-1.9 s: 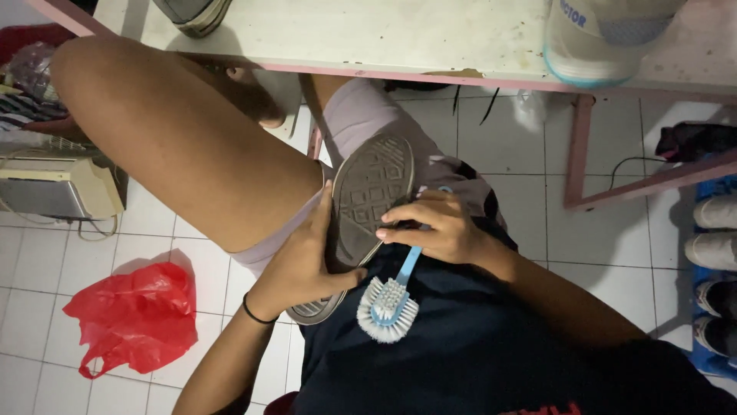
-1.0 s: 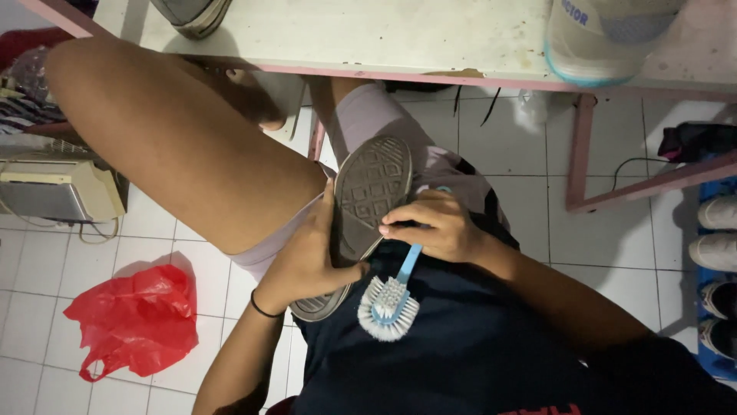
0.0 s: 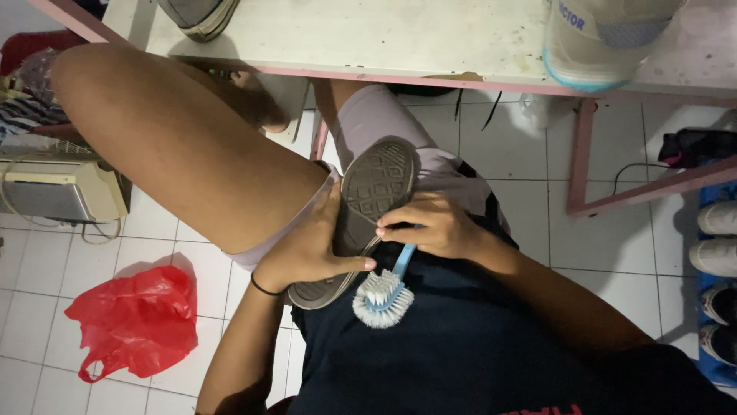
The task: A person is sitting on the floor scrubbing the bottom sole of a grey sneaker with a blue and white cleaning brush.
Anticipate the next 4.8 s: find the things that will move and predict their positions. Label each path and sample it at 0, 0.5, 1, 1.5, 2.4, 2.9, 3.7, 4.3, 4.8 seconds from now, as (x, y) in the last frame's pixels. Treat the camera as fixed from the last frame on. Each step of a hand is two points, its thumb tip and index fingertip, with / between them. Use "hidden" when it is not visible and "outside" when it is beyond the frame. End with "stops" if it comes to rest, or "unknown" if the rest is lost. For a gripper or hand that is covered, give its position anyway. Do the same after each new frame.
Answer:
blue and white cleaning brush: (402, 262) (399, 263) (400, 258) (391, 202) (436, 151) (411, 179) (395, 167) (444, 149) (404, 161)
left hand: (383, 268)/(344, 176) (371, 267)/(339, 179) (373, 265)/(338, 173) (377, 264)/(345, 186) (358, 283)/(336, 189) (369, 276)/(352, 192) (370, 275)/(348, 186) (368, 275)/(347, 183) (368, 274)/(349, 190)
right hand: (393, 225)/(379, 237) (389, 230)/(373, 234) (379, 229)/(373, 231) (416, 218)/(395, 184) (452, 175)/(436, 156) (433, 185)/(411, 175) (405, 162)/(401, 156) (451, 148)/(445, 143) (413, 161)/(407, 156)

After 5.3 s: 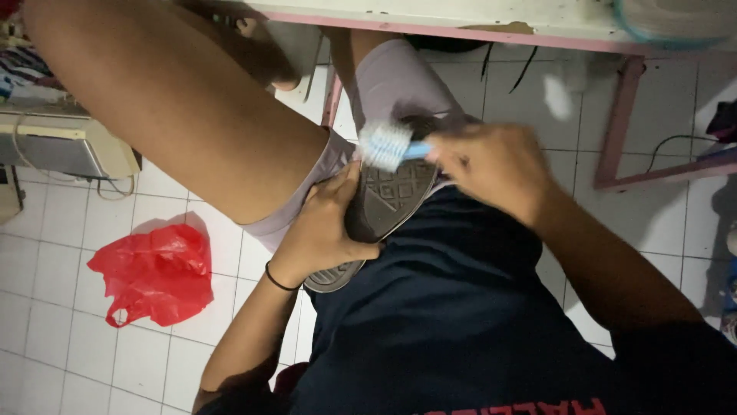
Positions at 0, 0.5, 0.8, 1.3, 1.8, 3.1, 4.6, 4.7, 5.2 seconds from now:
grey sneaker with brown sole: (377, 209) (373, 201) (376, 195) (373, 196) (377, 192) (382, 191) (376, 196) (375, 194) (379, 189)
blue and white cleaning brush: (423, 149) (408, 177) (416, 169) (440, 140) (409, 192) (421, 205) (469, 172) (466, 163) (428, 196)
left hand: (387, 253)/(364, 162) (385, 242)/(360, 150) (385, 234)/(353, 140) (388, 237)/(348, 135) (389, 237)/(344, 128) (389, 230)/(336, 114) (382, 239)/(346, 126) (383, 240)/(350, 128) (385, 237)/(359, 122)
right hand: (430, 159)/(430, 155) (424, 179)/(424, 174) (433, 174)/(427, 164) (448, 166)/(451, 164) (420, 195)/(414, 188) (438, 213)/(426, 198) (480, 176)/(471, 158) (479, 179)/(470, 160) (445, 192)/(439, 178)

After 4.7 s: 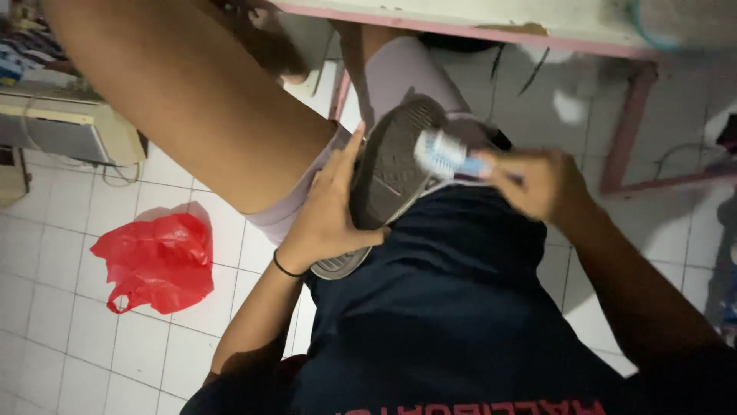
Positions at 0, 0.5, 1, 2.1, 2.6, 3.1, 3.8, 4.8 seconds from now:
blue and white cleaning brush: (473, 166) (434, 197) (437, 135) (415, 137) (423, 120) (450, 149) (434, 143) (453, 137)
right hand: (485, 183)/(477, 163) (450, 194)/(445, 180) (439, 150)/(439, 143) (418, 142)/(414, 133) (429, 126)/(422, 115) (462, 155)/(452, 144) (440, 155)/(435, 139) (464, 150)/(453, 133)

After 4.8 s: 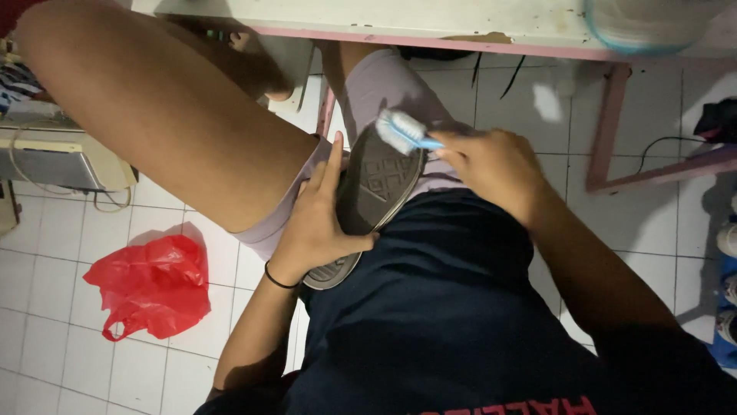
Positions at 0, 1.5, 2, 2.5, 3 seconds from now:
blue and white cleaning brush: (433, 143) (473, 146) (459, 131) (420, 122) (445, 132)
left hand: (375, 243)/(339, 131) (370, 257)/(368, 157) (372, 256)/(376, 176) stops
right hand: (444, 155)/(433, 140) (486, 150)/(476, 136) (471, 142)/(456, 128) (430, 128)/(421, 116) (453, 142)/(444, 134)

